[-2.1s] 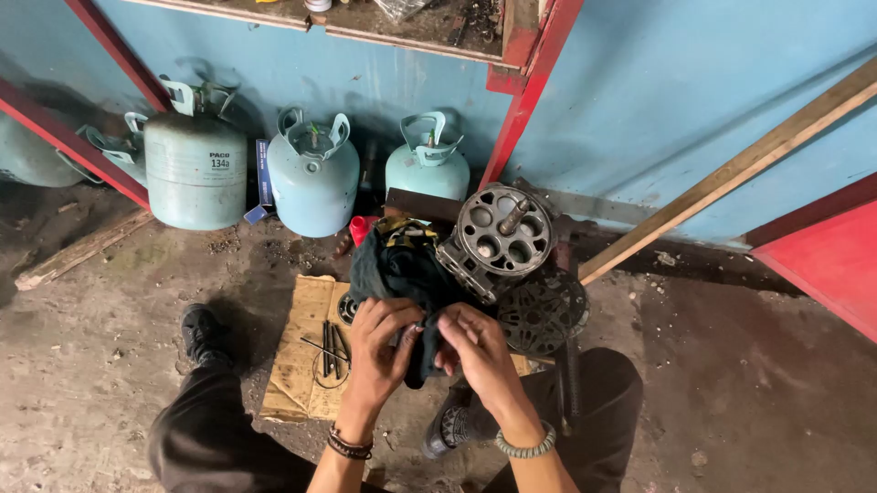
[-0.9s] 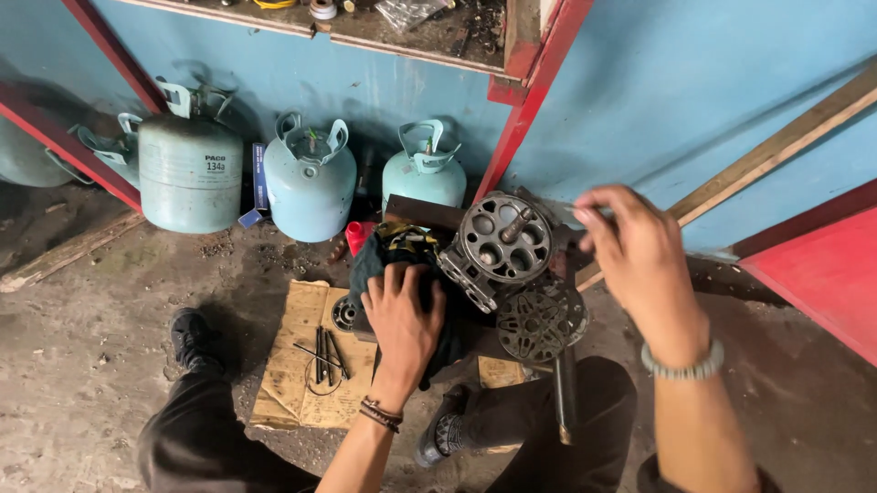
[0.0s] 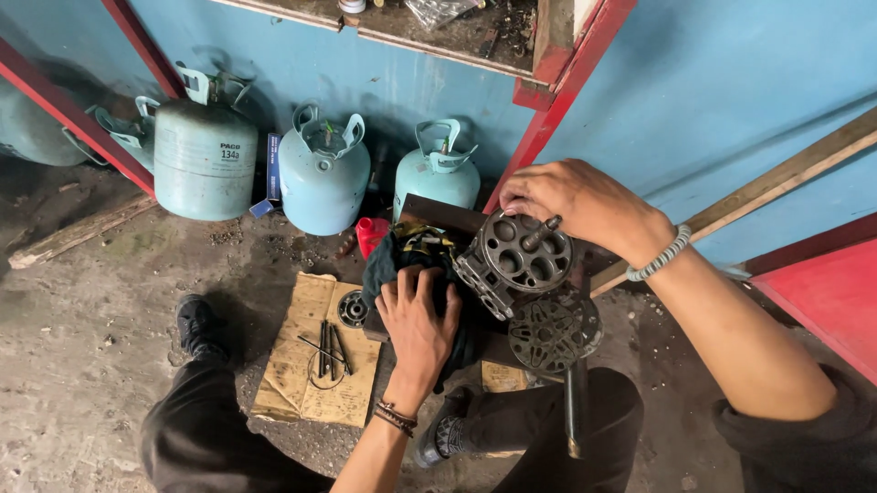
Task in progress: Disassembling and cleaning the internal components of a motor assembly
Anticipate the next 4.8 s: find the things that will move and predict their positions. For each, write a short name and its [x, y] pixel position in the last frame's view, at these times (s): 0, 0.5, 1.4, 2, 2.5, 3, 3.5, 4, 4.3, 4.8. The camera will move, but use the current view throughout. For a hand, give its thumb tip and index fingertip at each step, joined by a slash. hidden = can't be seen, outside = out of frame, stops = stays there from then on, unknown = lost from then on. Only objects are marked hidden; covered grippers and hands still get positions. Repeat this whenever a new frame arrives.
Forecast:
right hand: [506, 208]/[513, 208] [505, 210]/[504, 214] [511, 206]/[503, 205] [506, 214]/[500, 212] [508, 210]/[502, 215] [506, 210]/[504, 211] [503, 211]/[497, 211] [505, 212]/[503, 214] [508, 213]/[506, 216] [599, 214]/[592, 207]

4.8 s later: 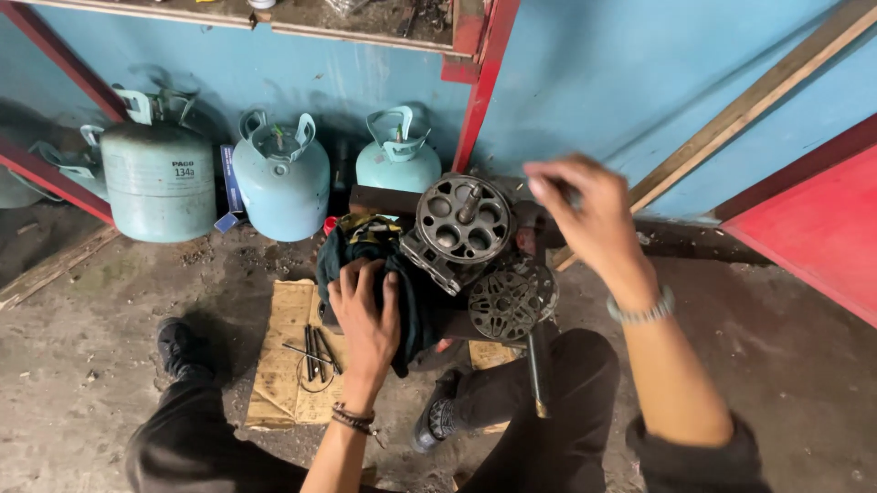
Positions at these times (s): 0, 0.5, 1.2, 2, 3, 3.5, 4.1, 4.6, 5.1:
round perforated metal valve plate: [506, 304] [507, 303] [533, 295] [385, 334] [337, 323] [335, 335] [347, 324] [343, 327] [337, 334]
left hand: [396, 274]/[389, 265] [411, 308]/[376, 269] [397, 314]/[367, 280] [370, 353]/[372, 336] [313, 324]/[346, 279] [315, 329]/[350, 288] [335, 325]/[362, 298] [331, 332]/[348, 299] [312, 339]/[337, 303]
right hand: [529, 178]/[522, 172] [514, 341]/[514, 317] [568, 315]/[574, 305] [444, 345]/[443, 318] [359, 354]/[341, 321] [338, 344]/[343, 329] [354, 305]/[361, 293] [355, 292]/[359, 280] [367, 302]/[352, 289]

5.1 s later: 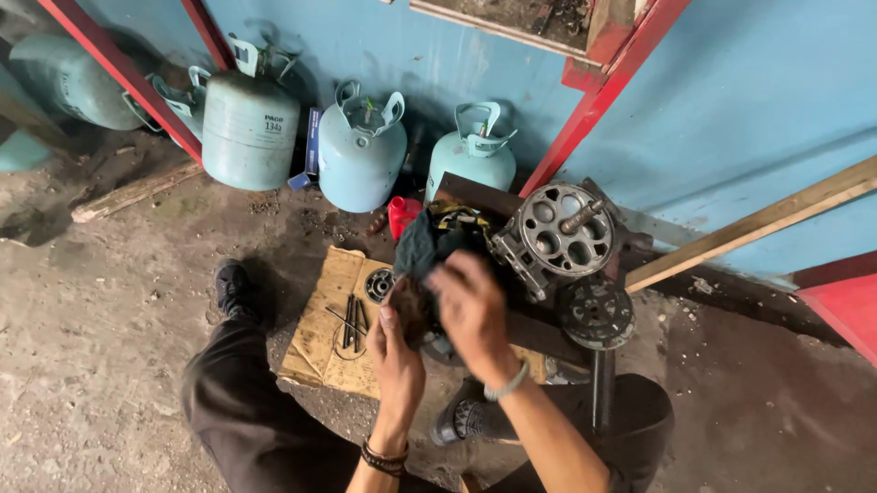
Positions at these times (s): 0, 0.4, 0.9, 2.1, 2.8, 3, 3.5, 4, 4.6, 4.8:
dark green cloth rag: [438, 255] [443, 256] [440, 258] [447, 264] [452, 266] [451, 271] [450, 264] [453, 268] [458, 268] [454, 257]
round perforated metal valve plate: [408, 310] [398, 304] [395, 307] [376, 296] [390, 295] [396, 294] [397, 309] [394, 302] [395, 295] [404, 304]
left hand: [391, 309]/[413, 281] [366, 310]/[391, 282] [351, 318]/[371, 288] [339, 307]/[354, 277] [387, 303]/[374, 261] [364, 301]/[381, 254] [352, 290]/[393, 275] [353, 297]/[397, 253] [351, 292]/[396, 247] [360, 292]/[403, 258]
right hand: [443, 286]/[434, 270] [426, 297]/[422, 291] [444, 283]/[449, 270] [435, 296]/[427, 281] [423, 306]/[419, 290] [400, 338]/[382, 314] [409, 299]/[398, 296] [400, 323]/[387, 311] [429, 327]/[406, 333] [424, 287]/[411, 287]

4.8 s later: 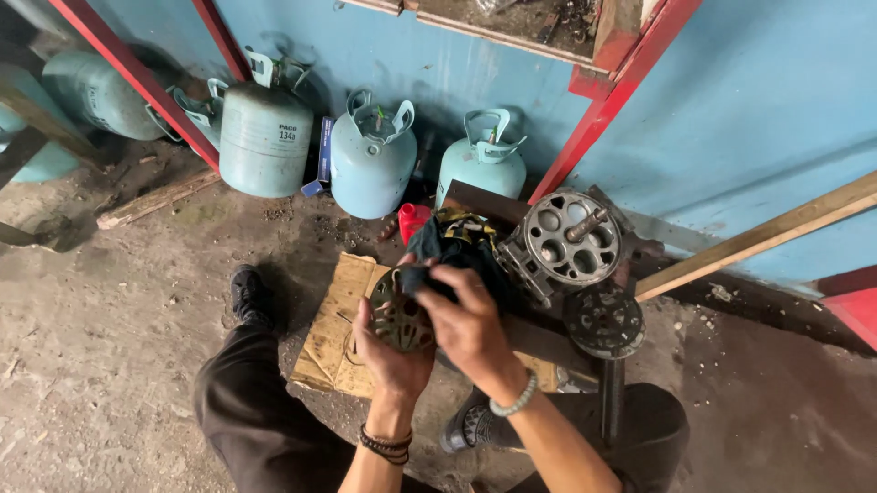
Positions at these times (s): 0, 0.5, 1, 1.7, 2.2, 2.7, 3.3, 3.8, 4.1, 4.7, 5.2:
round perforated metal valve plate: [404, 310] [390, 307] [388, 312] [386, 310] [375, 297] [404, 287] [389, 292] [382, 282] [387, 290] [399, 298] [400, 302]
left hand: [360, 299]/[403, 264] [347, 306]/[387, 258] [349, 306]/[385, 266] [342, 304]/[368, 264] [332, 292]/[373, 252] [374, 286]/[406, 251] [343, 280]/[382, 251] [336, 274]/[369, 236] [345, 283]/[379, 242] [355, 275]/[391, 254] [359, 267]/[395, 250]
right hand: [425, 293]/[412, 293] [441, 296]/[427, 291] [431, 283]/[410, 279] [417, 302]/[404, 296] [413, 315]/[393, 313] [391, 308]/[374, 307] [424, 323]/[408, 333] [433, 283]/[417, 278] [439, 282]/[421, 270] [426, 273]/[412, 270] [401, 298]/[379, 296]

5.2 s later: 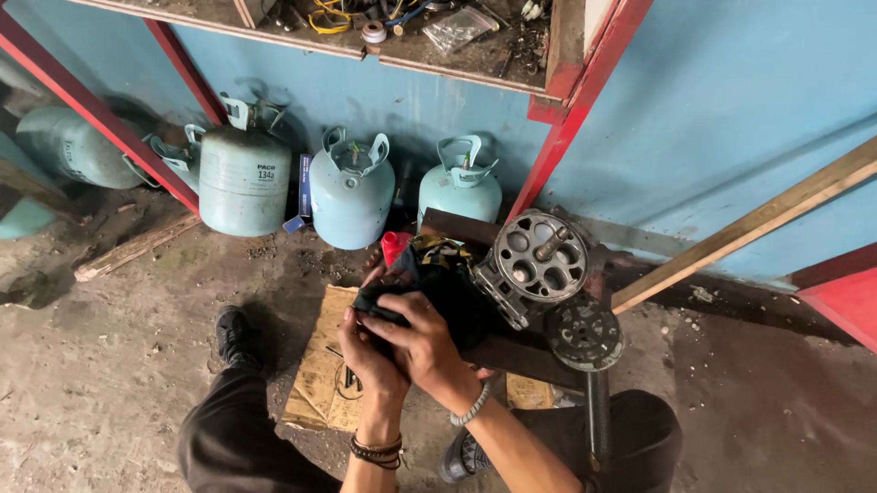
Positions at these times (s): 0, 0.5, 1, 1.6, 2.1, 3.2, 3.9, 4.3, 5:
round perforated metal valve plate: [381, 326] [367, 321] [384, 305] [386, 304] [404, 315] [374, 342] [411, 362] [442, 364] [472, 371]
left hand: [338, 295]/[374, 275] [316, 323]/[340, 279] [331, 304]/[349, 269] [345, 303]/[346, 274] [366, 320]/[374, 294] [334, 342]/[362, 287] [362, 362]/[405, 314] [410, 354]/[416, 340] [435, 370]/[437, 368]
right hand: [382, 323]/[361, 322] [427, 285]/[414, 264] [416, 335]/[411, 280] [434, 339]/[426, 294] [437, 315]/[432, 322] [439, 325]/[430, 339] [441, 383]/[443, 381] [479, 379]/[479, 396] [506, 401]/[509, 402]

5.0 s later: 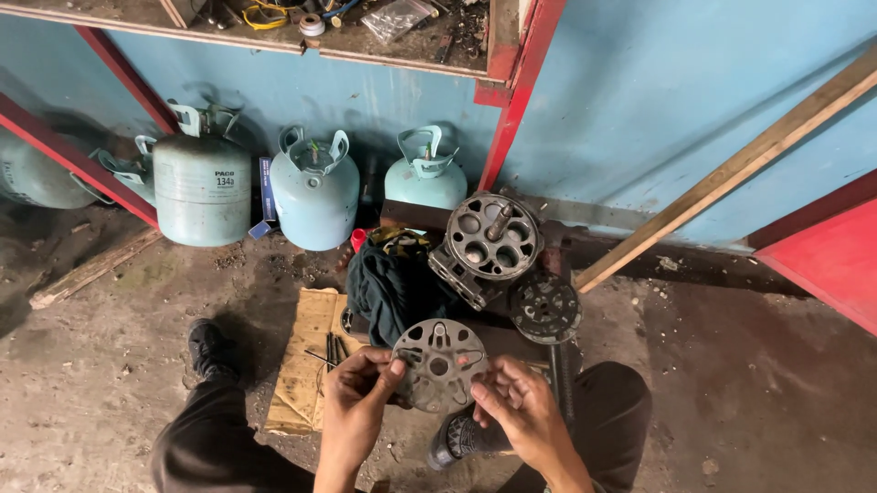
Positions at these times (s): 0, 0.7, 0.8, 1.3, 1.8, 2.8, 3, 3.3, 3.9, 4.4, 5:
round perforated metal valve plate: [438, 366] [503, 362] [512, 359] [531, 334] [518, 256] [510, 217] [508, 214] [507, 212] [496, 236] stops
left hand: [401, 368]/[403, 366] [420, 352]/[405, 369] [414, 341]/[400, 352] [444, 302]/[425, 252] [467, 262]/[472, 232] [463, 232]/[464, 210] [462, 231]/[463, 209] [460, 226]/[463, 204] [453, 246]/[444, 216] [474, 266]/[454, 210] [469, 259]/[458, 206]
right hand: [473, 391]/[477, 393] [526, 387]/[520, 379] [536, 385]/[533, 376] [559, 363]/[556, 357] [543, 276]/[537, 265] [537, 227]/[543, 210] [536, 224]/[544, 210] [533, 223]/[537, 206] [522, 244]/[536, 214] [523, 245]/[534, 219] [513, 252]/[532, 218]

